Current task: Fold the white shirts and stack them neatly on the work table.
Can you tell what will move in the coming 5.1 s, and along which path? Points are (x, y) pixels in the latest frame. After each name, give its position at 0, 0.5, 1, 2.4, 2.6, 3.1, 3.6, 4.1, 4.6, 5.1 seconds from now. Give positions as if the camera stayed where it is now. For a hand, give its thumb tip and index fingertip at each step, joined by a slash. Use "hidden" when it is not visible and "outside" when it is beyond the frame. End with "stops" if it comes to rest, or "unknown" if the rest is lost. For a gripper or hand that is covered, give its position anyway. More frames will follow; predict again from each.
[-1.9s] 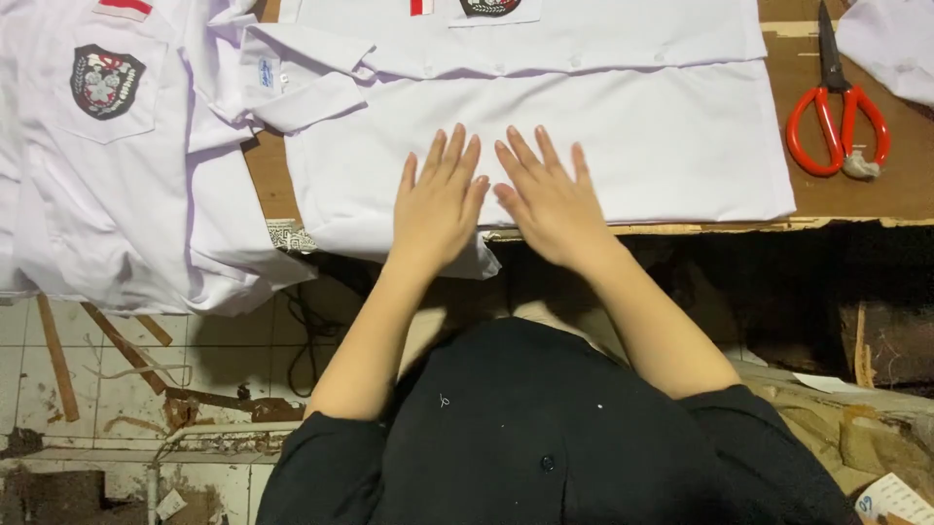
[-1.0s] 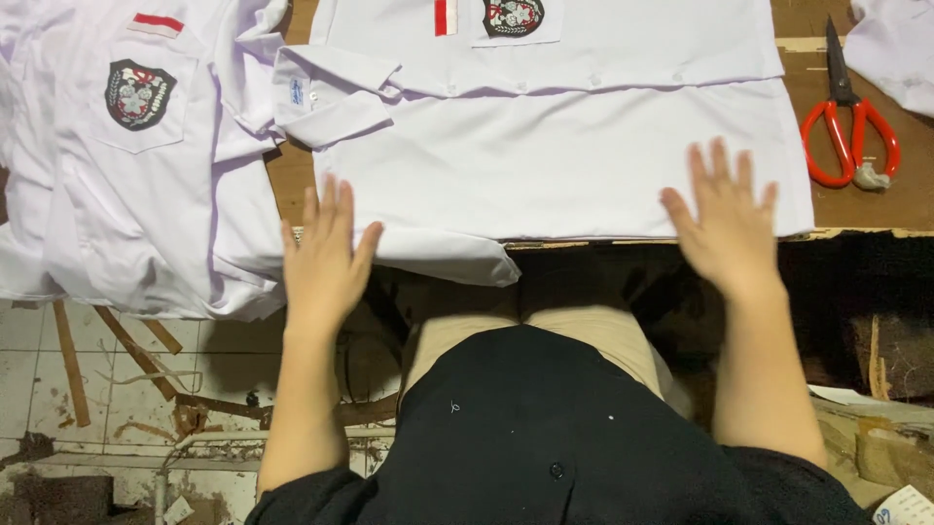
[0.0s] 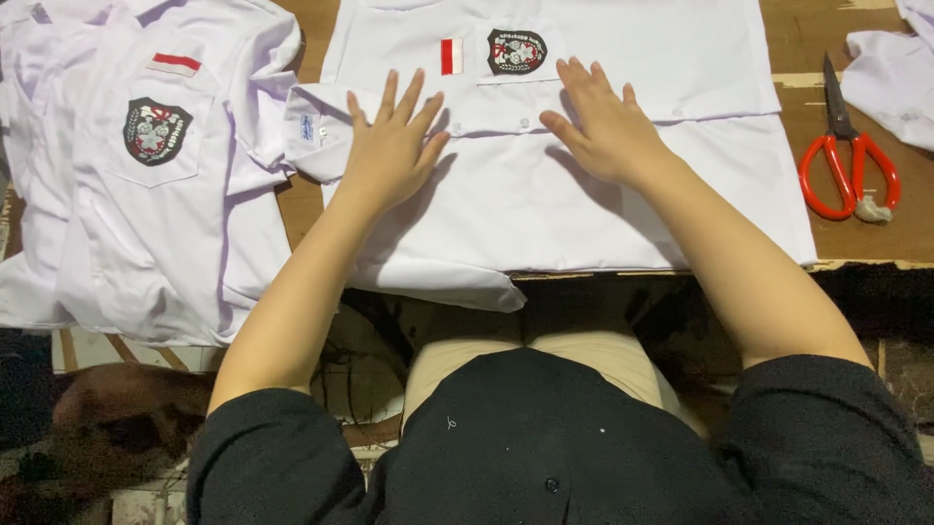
white short-sleeved shirt with badge: (540, 134) (540, 134) (540, 134) (533, 163) (533, 160) (532, 161) (534, 165) (536, 169) (511, 294) (543, 114)
left hand: (447, 132)/(441, 94) (401, 96)/(368, 115) (411, 54)/(372, 23) (350, 318)/(365, 325) (354, 315)/(365, 326) (354, 317)/(346, 349) (364, 331)/(381, 330) (371, 337)/(377, 360) (252, 287)/(278, 265) outside
right hand: (546, 115)/(560, 62) (735, 69)/(802, 61) (665, 24)/outside (694, 176)/(694, 149) (585, 143)/(584, 132) (738, 89)/(731, 92) (920, 182)/(899, 226) (776, 289)/(811, 304) unknown

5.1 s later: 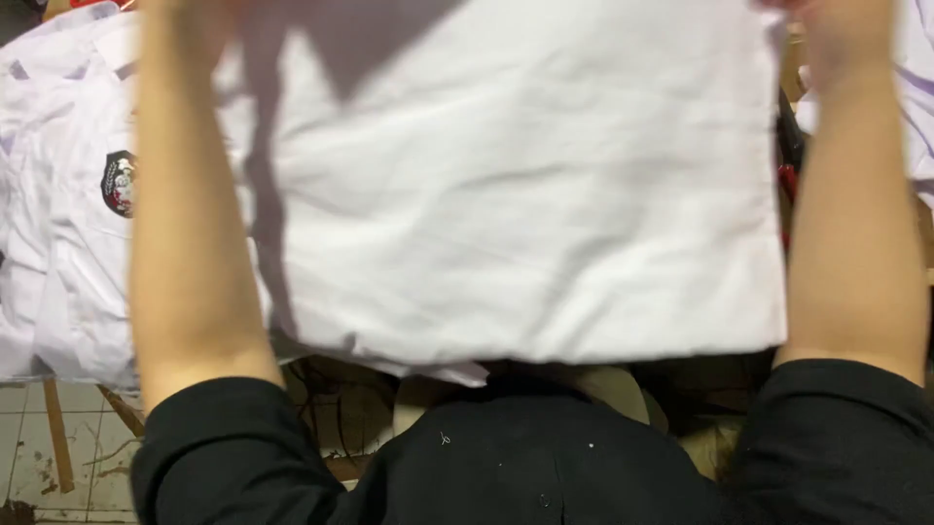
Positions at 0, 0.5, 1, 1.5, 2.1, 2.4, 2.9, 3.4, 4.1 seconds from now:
white short-sleeved shirt with badge: (518, 160) (509, 158) (519, 159) (523, 165) (511, 137) (511, 137) (511, 137) (510, 149) (513, 150)
left hand: (299, 9)/(321, 17) (313, 125)/(292, 101) (333, 75)/(311, 81) (317, 39)/(303, 12) (442, 236)/(422, 193) (434, 243)/(414, 207) (360, 319)/(334, 314) (385, 331)/(389, 346) (381, 310)/(390, 313)

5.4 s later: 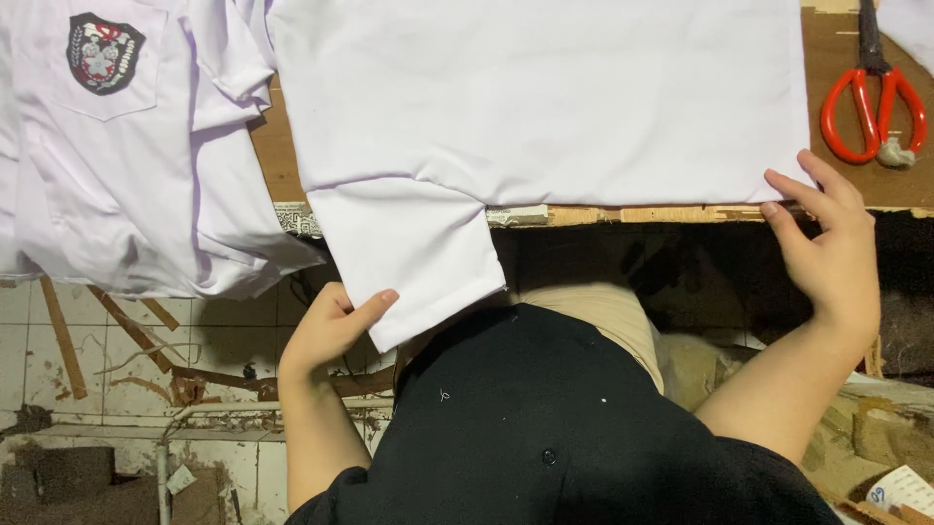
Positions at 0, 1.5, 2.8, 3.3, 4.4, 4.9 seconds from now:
white short-sleeved shirt with badge: (543, 85) (530, 45) (537, 66) (537, 70) (545, 71) (535, 52)
left hand: (392, 297)/(349, 324) (296, 132)/(276, 102) (288, 125)/(282, 137) (290, 129)/(287, 141) (308, 149)/(292, 133) (315, 160)/(304, 149)
right hand: (770, 208)/(770, 177) (781, 71)/(797, 59) (808, 78)/(811, 93) (791, 85)/(801, 97) (474, 20)/outside (423, 10)/outside

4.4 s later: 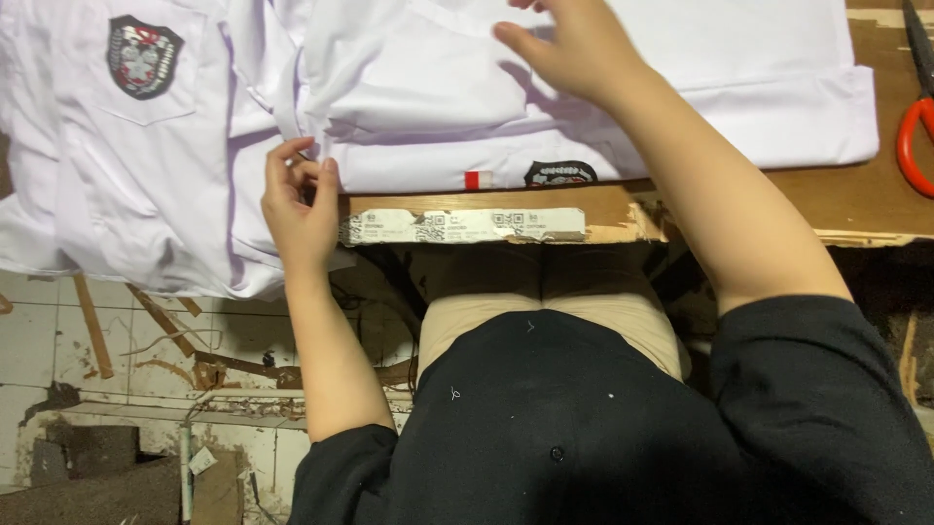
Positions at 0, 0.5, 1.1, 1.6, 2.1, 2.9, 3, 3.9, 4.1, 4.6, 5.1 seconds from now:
white short-sleeved shirt with badge: (576, 95) (566, 71) (549, 67) (549, 67) (549, 67) (549, 67) (541, 87) (531, 106) (534, 105) (531, 113) (528, 130)
left hand: (326, 162)/(311, 146) (333, 173)/(322, 162) (365, 171)/(348, 150) (492, 195)/(476, 143) (423, 187)/(378, 132) (343, 203)/(324, 170) (320, 210)/(304, 186) (293, 224)/(282, 212) (298, 229)/(292, 215) (282, 229)/(261, 209) (470, 225)/(461, 177)
right hand: (501, 32)/(512, 9) (447, 17)/outside (502, 139)/(507, 86) (745, 150)/(762, 107) (675, 161)/(708, 111) (808, 161)/(843, 124) (830, 167)/(852, 134) (813, 173)/(822, 178) (818, 175)/(824, 182) (824, 165)/(841, 161) (493, 111)/(505, 71)

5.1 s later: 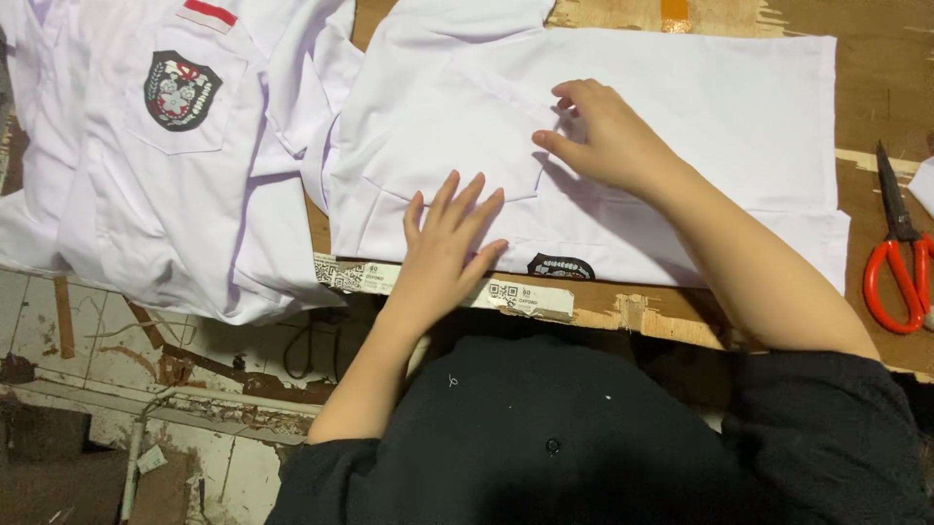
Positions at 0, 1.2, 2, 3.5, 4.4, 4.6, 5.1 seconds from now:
left hand: (503, 242)/(500, 195) (375, 161)/(383, 172) (378, 173)/(359, 154) (454, 224)/(425, 167) (428, 138)/(406, 90) (421, 52)/(397, 12) (358, 4)/(370, 0)
right hand: (540, 137)/(555, 101) (502, 221)/(518, 246) (502, 224)/(511, 236) (462, 279)/(460, 199) (661, 125)/(679, 68) (774, 61)/(798, 28) (793, 62)/(809, 56)

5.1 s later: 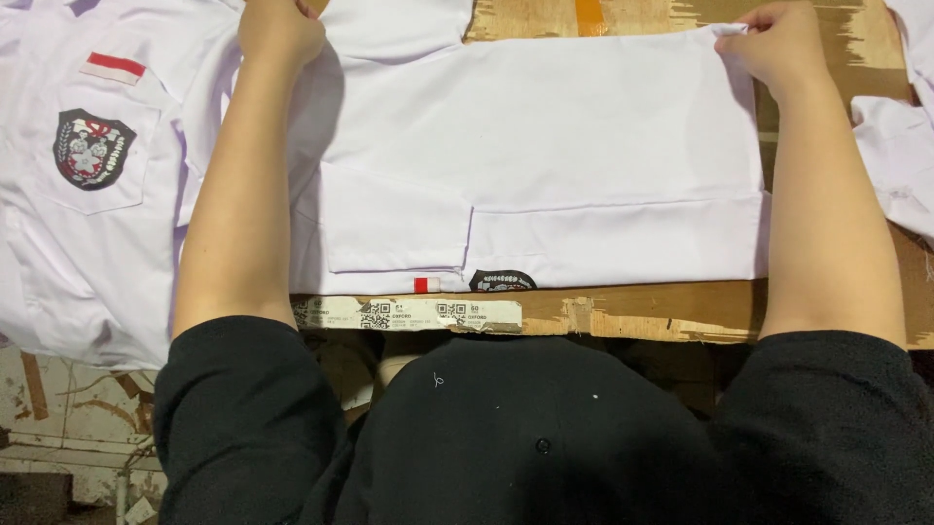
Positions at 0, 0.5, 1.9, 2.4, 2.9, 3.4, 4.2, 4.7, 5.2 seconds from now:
white short-sleeved shirt with badge: (518, 160) (517, 175) (518, 198) (530, 202) (524, 204) (525, 206) (526, 202) stops
left hand: (295, 31)/(307, 26) (270, 100)/(260, 95) (314, 275)/(328, 278) (303, 124)/(266, 106) (256, 134)/(249, 115) (295, 141)/(258, 190) (273, 126)/(265, 112) (296, 120)/(277, 112) (298, 122)/(284, 98)
right hand: (719, 45)/(732, 38) (797, 100)/(799, 92) (509, 249)/(484, 241) (750, 107)/(789, 134) (739, 129)/(790, 151) (744, 125)/(755, 142) (746, 136)/(767, 149) (737, 143)/(743, 138) (743, 146)/(762, 152)

